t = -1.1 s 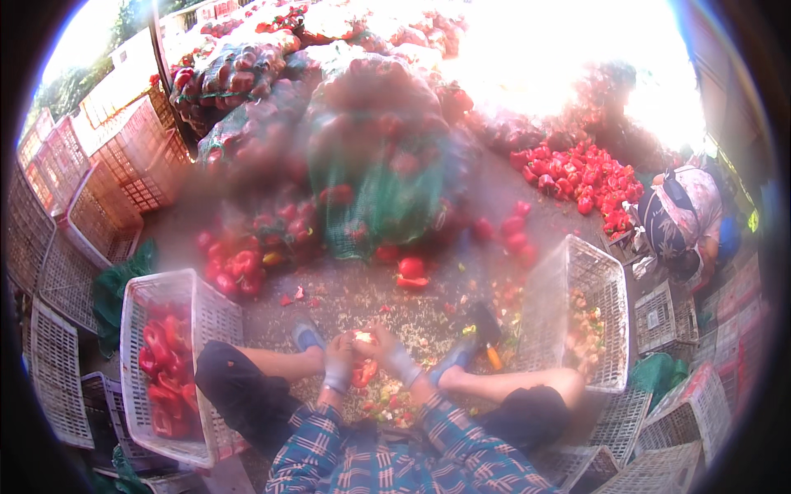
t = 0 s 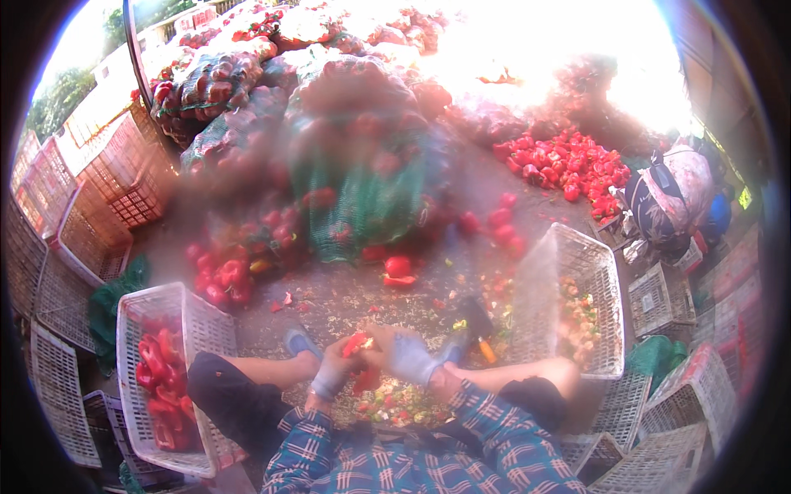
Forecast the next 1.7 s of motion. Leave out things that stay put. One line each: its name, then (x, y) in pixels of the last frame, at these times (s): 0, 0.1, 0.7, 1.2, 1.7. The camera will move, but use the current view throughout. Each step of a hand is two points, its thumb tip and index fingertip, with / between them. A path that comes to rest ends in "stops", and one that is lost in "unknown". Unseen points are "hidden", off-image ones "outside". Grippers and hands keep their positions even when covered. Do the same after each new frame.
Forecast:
red bell pepper: (362, 361) (363, 361) (368, 348) (138, 363) hidden
left hand: (365, 356)/(367, 340) (370, 356)/(372, 344) (369, 338)/(372, 332) (142, 360)/(132, 356) (209, 396)/(212, 395)
right hand: (363, 352)/(373, 338) (372, 353)/(381, 341) (367, 336)/(370, 318) (459, 301)/(462, 285) (464, 305)/(466, 288)

